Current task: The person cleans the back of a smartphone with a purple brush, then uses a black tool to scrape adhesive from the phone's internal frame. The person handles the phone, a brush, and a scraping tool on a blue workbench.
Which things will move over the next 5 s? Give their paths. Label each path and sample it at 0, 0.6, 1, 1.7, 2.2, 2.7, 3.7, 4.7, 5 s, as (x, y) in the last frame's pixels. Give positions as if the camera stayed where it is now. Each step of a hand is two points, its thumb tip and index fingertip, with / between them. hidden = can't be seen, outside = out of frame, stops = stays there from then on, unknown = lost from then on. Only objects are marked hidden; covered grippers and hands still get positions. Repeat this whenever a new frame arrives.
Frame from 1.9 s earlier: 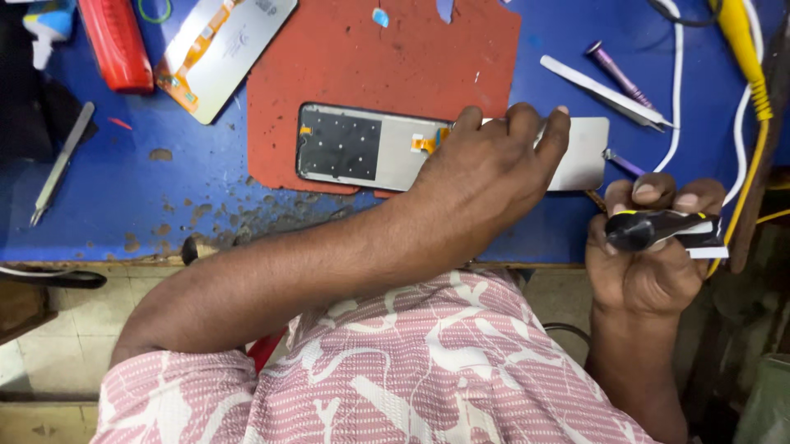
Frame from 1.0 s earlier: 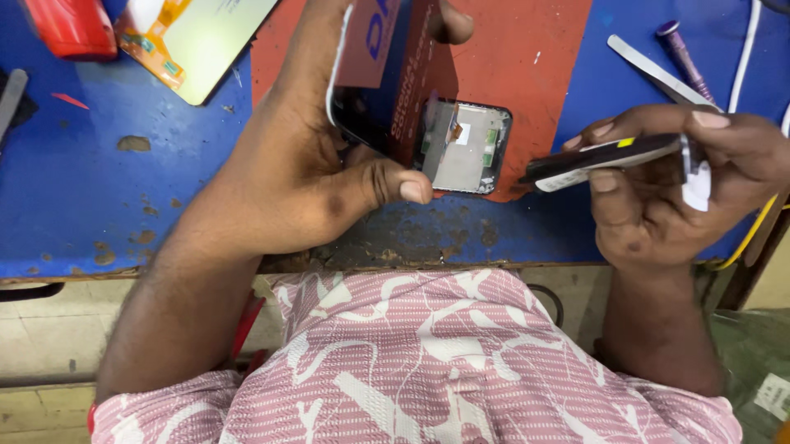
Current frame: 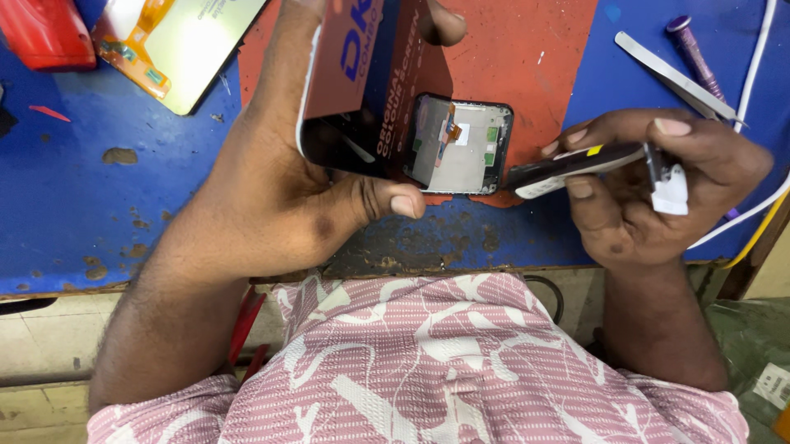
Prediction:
black and white glue tube: (583, 168) (583, 159) (584, 157) (590, 146) (597, 137) (596, 144) (597, 125) (609, 112) (618, 103)
left hand: (432, 215)/(386, 5) (429, 219)/outside (426, 224)/(366, 15) (427, 228)/(380, 20) (429, 229)/(374, 2) (429, 230)/(369, 0) unknown
right hand: (570, 171)/(663, 130) (574, 165)/(666, 121) (575, 156)/(675, 116) (579, 147)/(676, 113) (587, 148)/(685, 108) (587, 148)/(682, 113) (587, 140)/(687, 96) (596, 129)/(699, 86) (595, 127)/(702, 83)

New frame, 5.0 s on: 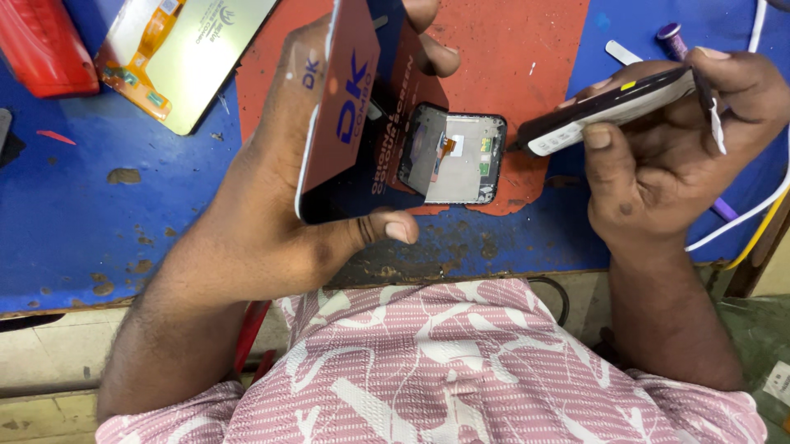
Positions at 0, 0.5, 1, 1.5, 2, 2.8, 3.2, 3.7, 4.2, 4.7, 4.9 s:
phone screen panel with DK film: hidden hidden (371, 116) (369, 126) (376, 123) (368, 131) (368, 130) (371, 131) (381, 125) (395, 135) (391, 134)
black and white glue tube: (610, 109) (611, 107) (619, 104) (705, 48) (646, 84) (630, 72) (635, 63) (639, 53) (723, 17) (656, 14) (646, 26)
right hand: (589, 132)/(693, 88) (589, 133)/(696, 83) (597, 132)/(709, 74) (639, 82)/(781, 8) (597, 120)/(702, 58) (592, 105)/(697, 46) (596, 102)/(701, 42) (605, 90)/(723, 26) (731, 14)/outside (691, 8)/outside (652, 31)/outside

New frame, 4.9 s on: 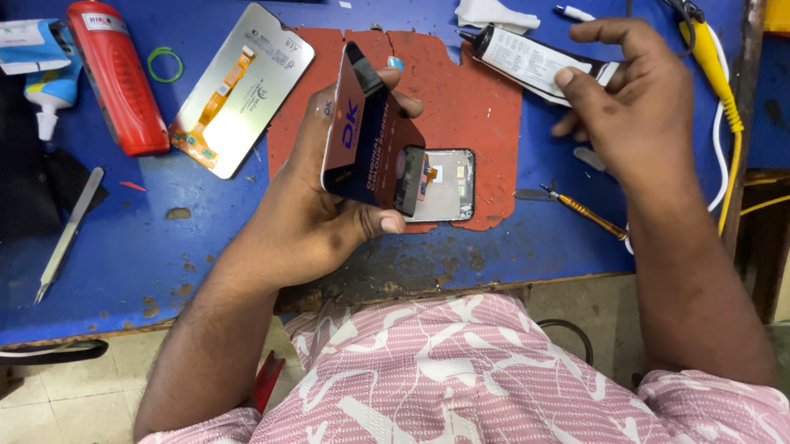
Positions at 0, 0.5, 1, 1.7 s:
right hand: (564, 71)/(573, 39) (545, 102)/(559, 56) (544, 128)/(535, 114) (536, 193)/(544, 176)

